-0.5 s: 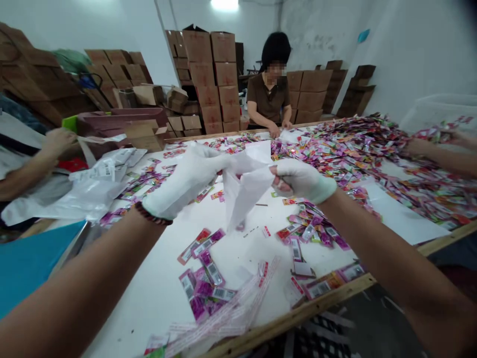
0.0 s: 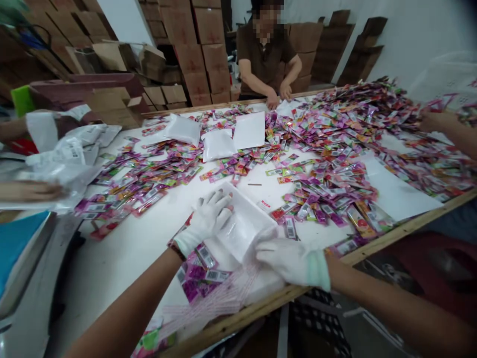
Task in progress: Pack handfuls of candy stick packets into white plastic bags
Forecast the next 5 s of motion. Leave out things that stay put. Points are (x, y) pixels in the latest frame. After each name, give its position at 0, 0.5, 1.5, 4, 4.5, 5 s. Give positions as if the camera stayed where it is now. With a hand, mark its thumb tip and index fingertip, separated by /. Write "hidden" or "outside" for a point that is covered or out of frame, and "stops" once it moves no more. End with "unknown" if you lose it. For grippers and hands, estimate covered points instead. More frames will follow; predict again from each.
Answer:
white plastic mailer bag: (241, 224) (229, 209) (225, 210) (189, 120) (189, 120) hidden
white plastic mailer bag: (395, 193) (395, 193) (395, 193) (259, 185) (256, 172) (210, 205)
left hand: (230, 209)/(234, 198) (239, 224)/(246, 211) (228, 263)/(232, 257) unknown

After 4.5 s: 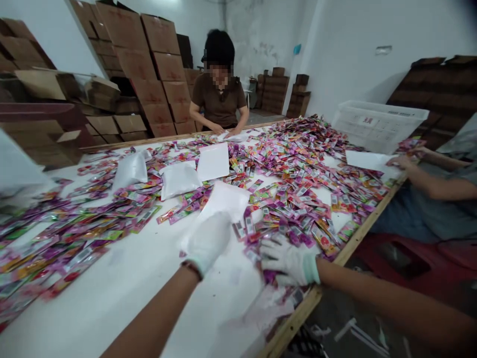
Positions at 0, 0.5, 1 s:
white plastic mailer bag: (222, 211) (168, 263) outside
right hand: (274, 284)/(259, 267) (269, 203)/(277, 190) (273, 210)/(271, 200)

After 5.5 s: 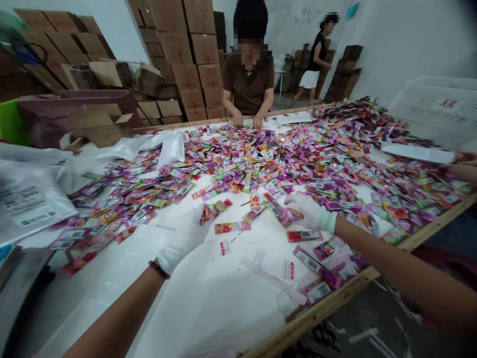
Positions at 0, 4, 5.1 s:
white plastic mailer bag: (123, 273) (157, 266) (160, 246)

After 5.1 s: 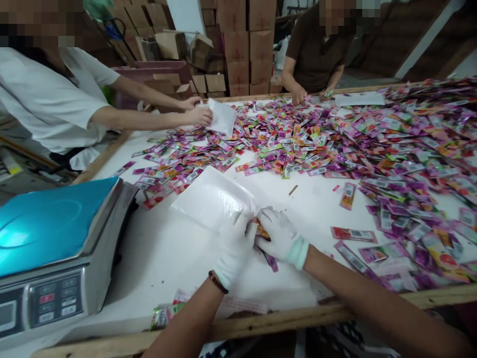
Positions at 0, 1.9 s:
white plastic mailer bag: (212, 201) (257, 167)
left hand: (253, 223)/(255, 220) (239, 155)/(236, 165)
right hand: (257, 234)/(256, 220) (275, 172)/(268, 155)

